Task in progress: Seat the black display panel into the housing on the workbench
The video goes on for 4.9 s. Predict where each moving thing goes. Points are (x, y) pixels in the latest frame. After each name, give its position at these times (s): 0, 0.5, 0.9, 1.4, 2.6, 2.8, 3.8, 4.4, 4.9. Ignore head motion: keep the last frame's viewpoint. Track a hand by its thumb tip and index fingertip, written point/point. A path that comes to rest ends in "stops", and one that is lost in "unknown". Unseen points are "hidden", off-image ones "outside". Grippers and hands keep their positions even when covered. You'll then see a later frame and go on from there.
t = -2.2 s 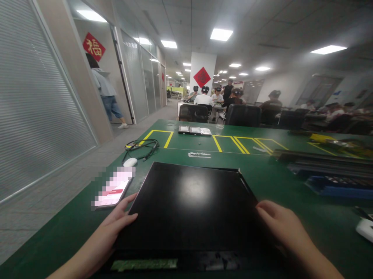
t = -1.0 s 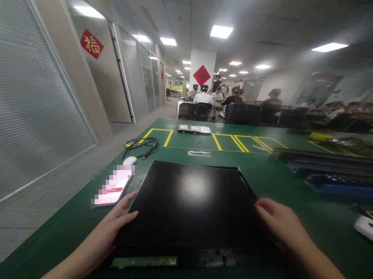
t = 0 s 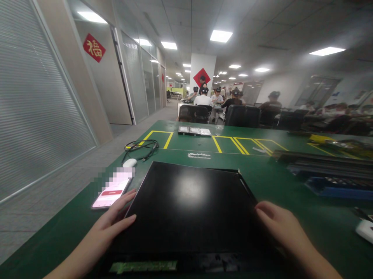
left hand: (134, 209)/(138, 193) (137, 213)/(140, 200) (136, 217)/(141, 203) (137, 217)/(141, 202) (140, 217)/(142, 199) (137, 231)/(146, 207) (130, 250)/(150, 237) (130, 249)/(150, 240) (135, 217)/(142, 202)

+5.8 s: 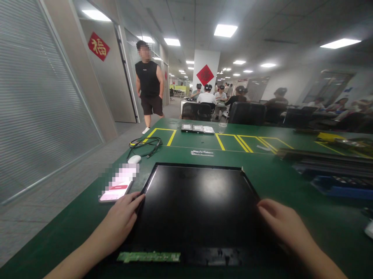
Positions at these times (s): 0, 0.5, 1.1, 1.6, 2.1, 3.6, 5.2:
black display panel: (197, 203) (197, 203) (197, 203) (197, 203) (196, 204) (196, 203) (204, 208)
left hand: (132, 209)/(145, 195) (133, 209)/(147, 194) (136, 206)/(147, 193) (137, 200)/(143, 190) (140, 204)/(137, 190) (140, 201)/(143, 193) unknown
right hand: (260, 207)/(257, 210) (260, 207)/(256, 210) (259, 207)/(256, 210) (259, 207)/(256, 210) (259, 207)/(256, 210) (258, 207)/(255, 210) (283, 217)/(285, 211)

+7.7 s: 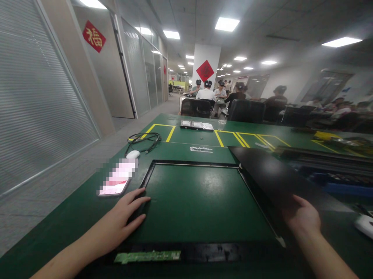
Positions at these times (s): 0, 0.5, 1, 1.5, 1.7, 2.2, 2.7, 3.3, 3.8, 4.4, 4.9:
black display panel: (283, 184) (277, 181) (271, 178) (228, 186) (220, 194) (195, 196) (184, 189) (189, 190) (189, 191) stops
left hand: (142, 213)/(151, 199) (142, 213)/(151, 198) (137, 200)/(142, 183) (115, 186)/(135, 174) (115, 186)/(144, 178) (115, 186)/(119, 189) (112, 187)/(120, 176) (124, 192)/(133, 175) (126, 192)/(135, 177) (130, 194)/(136, 175) (133, 195)/(139, 179)

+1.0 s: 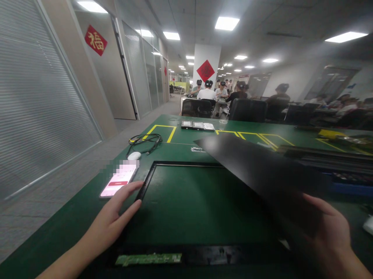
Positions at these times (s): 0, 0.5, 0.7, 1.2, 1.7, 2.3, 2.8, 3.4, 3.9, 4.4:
black display panel: (274, 178) (230, 186) (221, 196) (195, 198) (184, 191) (190, 192) (190, 192) (190, 194) stops
left hand: (137, 202)/(143, 185) (115, 188)/(135, 176) (115, 188)/(144, 180) (115, 188)/(119, 191) (112, 189)/(120, 178) (124, 195)/(133, 177) (125, 195)/(135, 179) (129, 196)/(136, 177) (133, 198)/(139, 181) (136, 201)/(142, 181)
right hand: (298, 198)/(301, 196) (298, 206)/(302, 206) (295, 206)/(296, 210) (264, 201)/(260, 197) (262, 200)/(255, 193) (261, 197)/(258, 196) (262, 199)/(258, 198) (264, 201)/(259, 197) stops

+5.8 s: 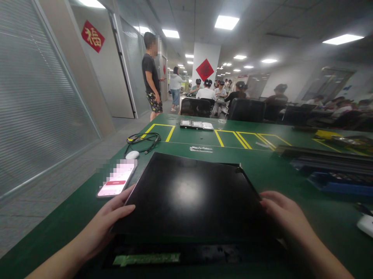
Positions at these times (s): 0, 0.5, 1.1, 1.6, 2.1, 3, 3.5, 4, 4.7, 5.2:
right hand: (264, 199)/(260, 197) (263, 200)/(259, 200) (262, 201)/(258, 202) stops

